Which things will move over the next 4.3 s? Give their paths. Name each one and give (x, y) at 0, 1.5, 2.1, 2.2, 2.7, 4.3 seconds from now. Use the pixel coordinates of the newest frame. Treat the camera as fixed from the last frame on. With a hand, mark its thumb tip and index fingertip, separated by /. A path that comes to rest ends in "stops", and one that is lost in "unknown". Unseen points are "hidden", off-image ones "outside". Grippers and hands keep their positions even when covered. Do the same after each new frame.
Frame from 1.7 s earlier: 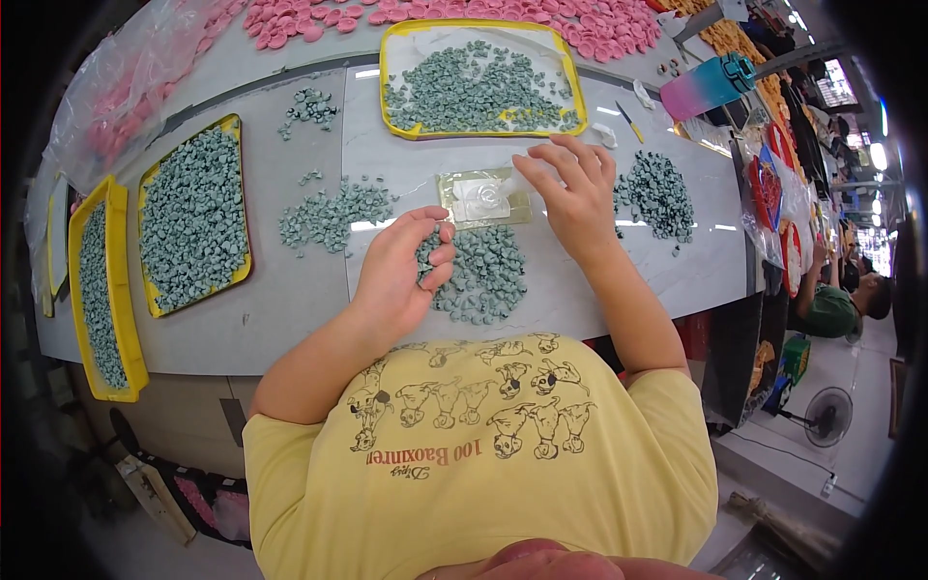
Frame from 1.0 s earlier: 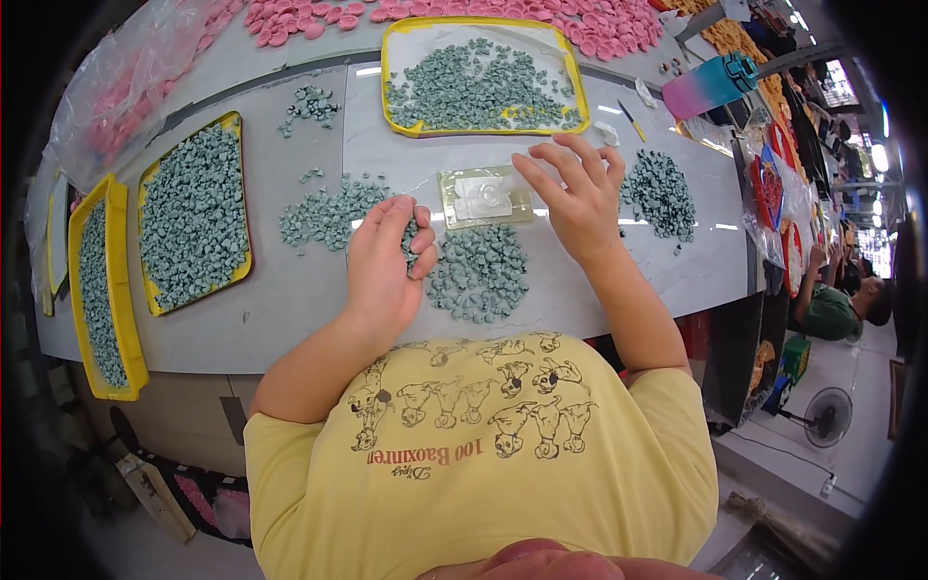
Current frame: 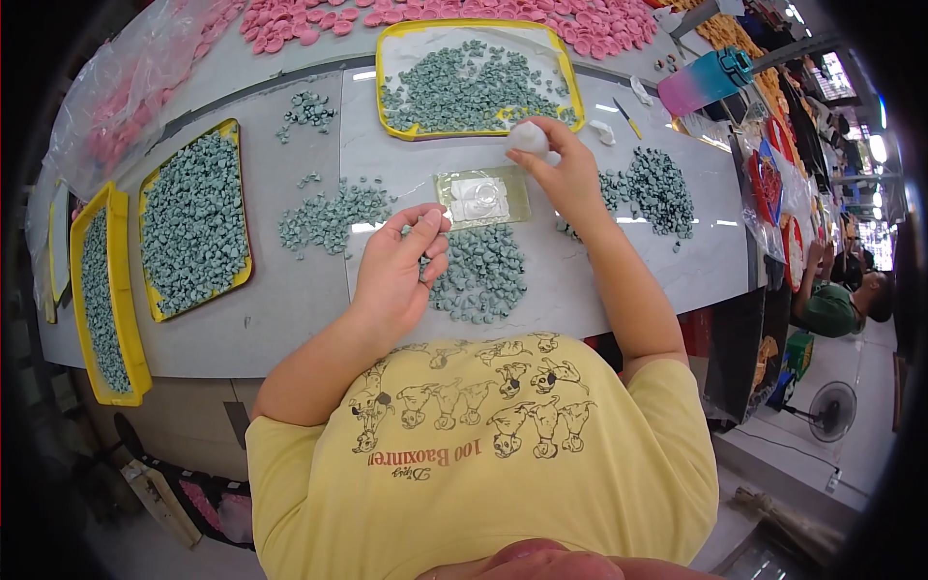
small white glue bottle: (528, 139) (498, 143) stops
handful of small green plastic pieces: (422, 255) (385, 279) (636, 296) (651, 310) (674, 355) (674, 383)
small green plastic cap: hidden (417, 251) (585, 263) (615, 267) (744, 284) hidden
left hand: (429, 214)/(438, 211) (405, 246)/(424, 251) (664, 276)/(663, 266) (678, 286)/(676, 274) (698, 310)/(693, 299) (699, 330)/(696, 337)
right hand: (514, 156)/(525, 125) (434, 258)/(421, 241) (687, 300)/(696, 279) (713, 306)/(725, 293) (743, 299)/(752, 288) unknown

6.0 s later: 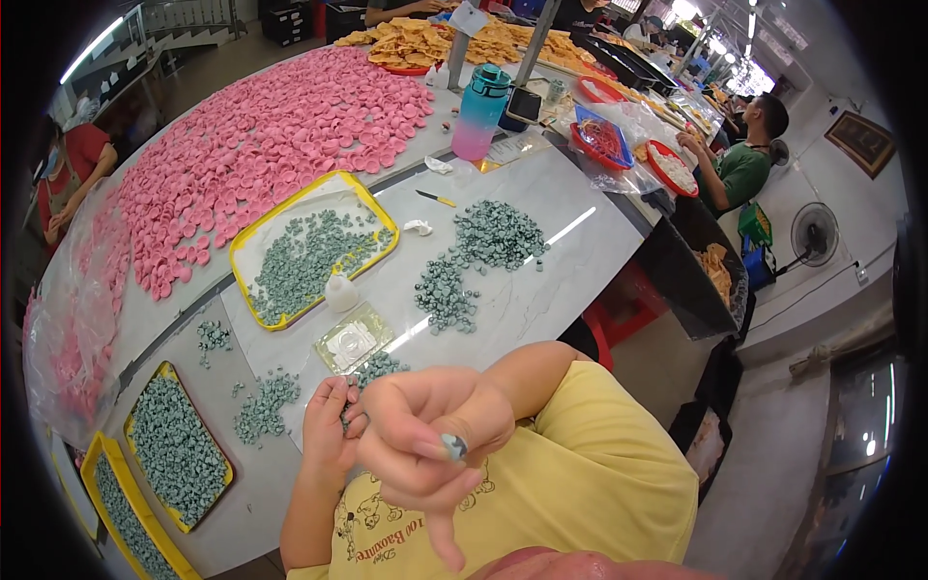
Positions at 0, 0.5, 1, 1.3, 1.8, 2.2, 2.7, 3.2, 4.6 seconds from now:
handful of small green plastic pieces: hidden (357, 414) (286, 414) (251, 423) (249, 418) (247, 415) (245, 417) stops
small green plastic cap: (452, 447) (520, 458) (259, 410) (249, 376) (262, 368) (257, 371) (252, 375) (255, 373) (245, 399)
right hand: (436, 432)/(447, 447) (496, 451)/(510, 466) (255, 406)/(255, 409) (253, 377)/(254, 374) (271, 370)/(265, 367) (269, 375)/(259, 372) (264, 378)/(254, 375) (267, 378)/(256, 374) (252, 401)/(243, 399)

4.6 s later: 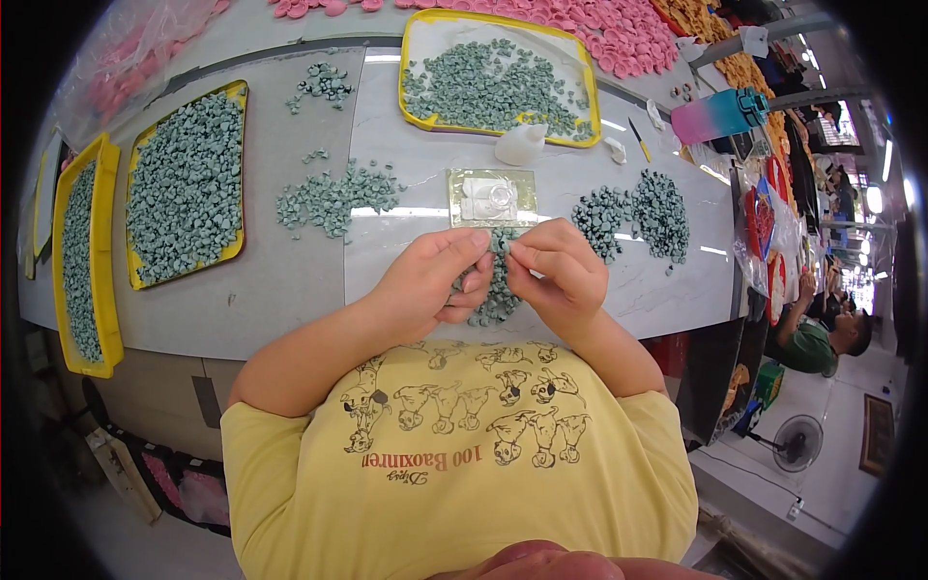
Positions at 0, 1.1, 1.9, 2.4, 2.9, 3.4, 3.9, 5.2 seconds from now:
handful of small green plastic pieces: (460, 277) (456, 265) (465, 262) (471, 264) (482, 273) (473, 284) (546, 293) (568, 220)
small green plastic cap: hidden hidden hidden hidden hidden (588, 211) hidden (652, 209)
left hand: (481, 236)/(476, 268) (489, 245)/(488, 269) (498, 249)/(495, 271) (509, 259)/(504, 268) (518, 269)/(511, 290) (497, 237)/(510, 242) (571, 263)/(572, 265) (569, 190)/(579, 192)
right hand: (511, 258)/(518, 251) (509, 263)/(513, 252) (514, 261)/(514, 243) (527, 260)/(523, 238) (607, 214)/(603, 206) (591, 219)/(588, 206) (593, 278)/(601, 263) (650, 220)/(664, 208)

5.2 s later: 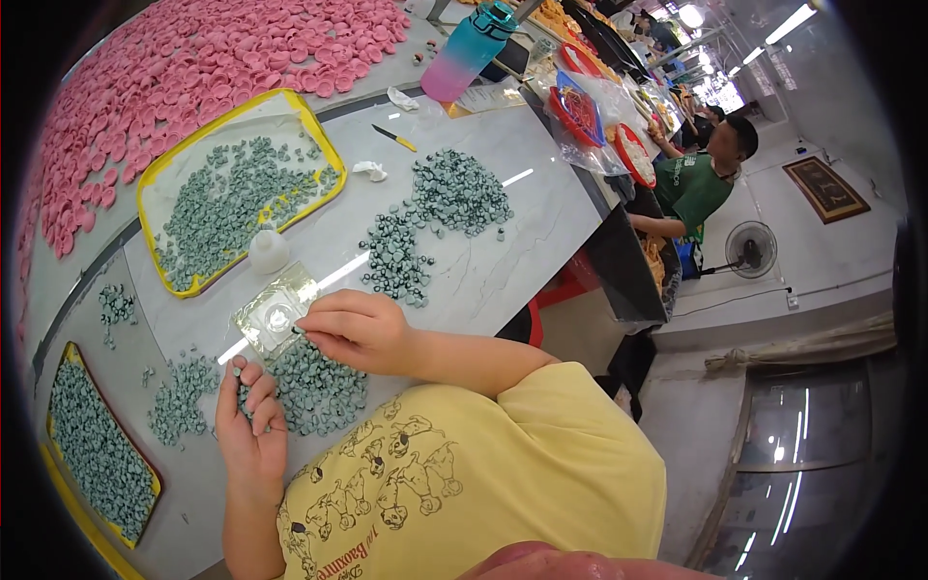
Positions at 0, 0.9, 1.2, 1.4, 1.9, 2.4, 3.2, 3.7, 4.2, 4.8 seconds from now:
handful of small green plastic pieces: (246, 399) (367, 575) (363, 579) (354, 575) (355, 562) (352, 559) (336, 530) (255, 490) (240, 481) (237, 466)
small green plastic cap: (297, 329) hidden hidden hidden hidden hidden (518, 466) (333, 392) (250, 403) (237, 392)
left hand: (230, 368)/(239, 360) (349, 565)/(353, 572) (351, 570)/outside (344, 565)/outside (336, 552)/(351, 565) (360, 549)/(352, 530) (313, 514)/(320, 492) (216, 443)/(240, 468) (214, 445)/(234, 453) (217, 435)/(233, 441)
right hand: (313, 334)/(304, 321) (583, 529)/(596, 530) (583, 528)/(589, 527) (573, 516)/(575, 513) (543, 519)/(545, 514) (540, 514)/(543, 511) (519, 472)/(522, 467) (353, 396)/(345, 393) (273, 402)/(254, 404) (264, 393)/(240, 397)

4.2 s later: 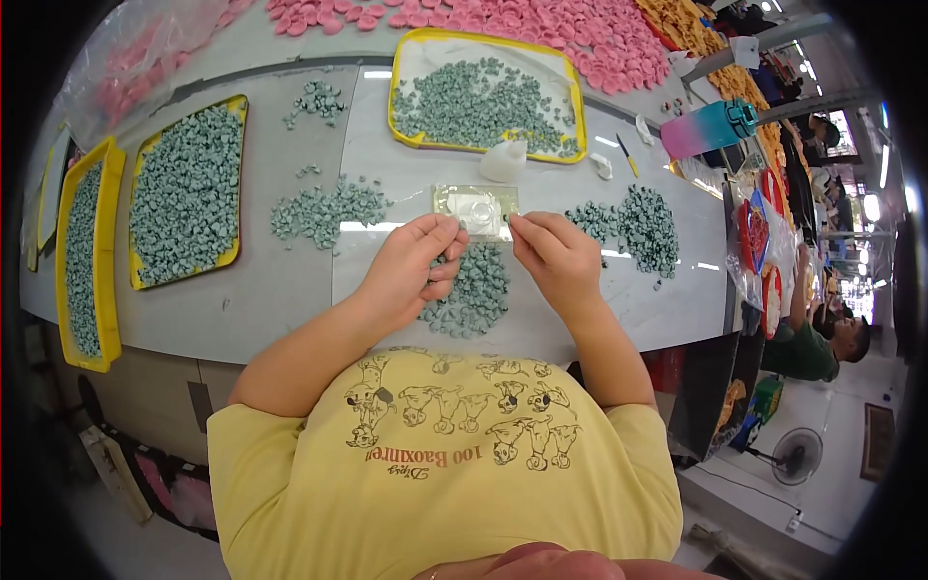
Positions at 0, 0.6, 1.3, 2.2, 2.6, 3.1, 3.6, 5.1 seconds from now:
handful of small green plastic pieces: (436, 262) (428, 257) (419, 259) (422, 267) (422, 268) (419, 251) (437, 269) (417, 249)
small green plastic cap: (508, 217) (479, 212) (469, 212) (466, 228) (460, 235) (460, 240) hidden hidden
left hand: (451, 219)/(459, 238) (442, 222)/(448, 237) (434, 223)/(440, 238) (442, 230)/(448, 249) (443, 230)/(447, 250) (446, 239)/(445, 257) (466, 267)/(457, 281) (442, 242)/(457, 240)
right hand: (520, 232)/(518, 218) (496, 230)/(486, 213) (485, 228)/(478, 215) (473, 237)/(473, 235) (467, 247)/(467, 237) (465, 256)/(465, 239) (519, 241)/(510, 230) (491, 239)/(481, 223)

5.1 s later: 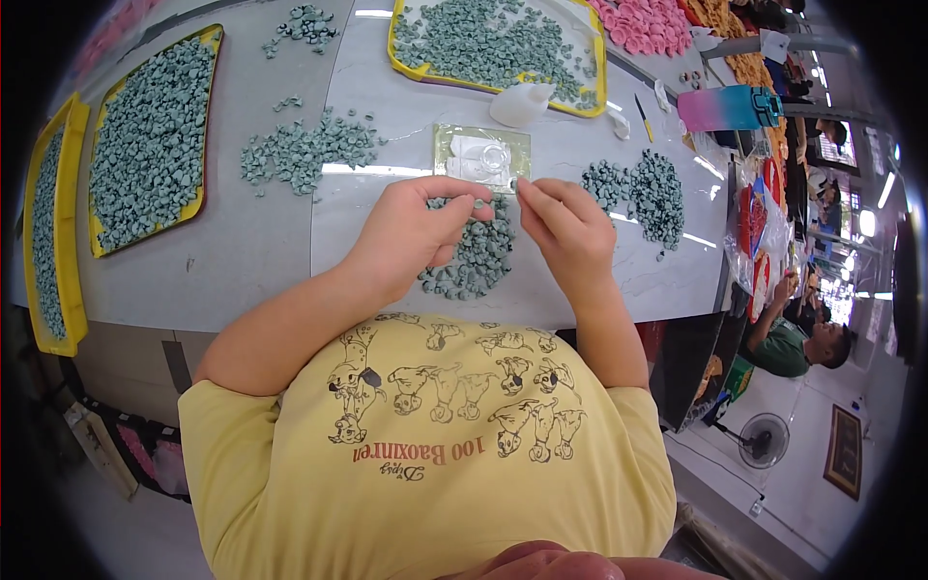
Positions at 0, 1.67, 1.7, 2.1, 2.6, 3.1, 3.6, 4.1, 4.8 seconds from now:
crumpled white tissue: (621, 125) (621, 125) (621, 125) (621, 125) (621, 125) (621, 125) (621, 125) (615, 136) (501, 217)
handful of small green plastic pieces: (438, 207) (430, 203) (430, 203) hidden hidden hidden (444, 214) (462, 226) (463, 231)
small green plastic cap: (515, 184) (505, 192) (504, 193) (488, 199) (480, 211) (483, 199) hidden hidden hidden
left hand: (472, 202)/(487, 199) (466, 174)/(461, 203) (467, 174)/(460, 206) (468, 177)/(449, 220) (468, 183)/(454, 230) (467, 190)/(472, 222) (477, 202)/(478, 217) (499, 223)/(491, 232) (496, 228)/(491, 224)
right hand: (527, 203)/(522, 184) (513, 202)/(514, 205) (511, 204)/(513, 205) (489, 219)/(493, 207) (480, 226)/(481, 218) (490, 216)/(493, 195) (529, 197)/(524, 178) (625, 137)/(626, 127) (521, 226)/(513, 201)

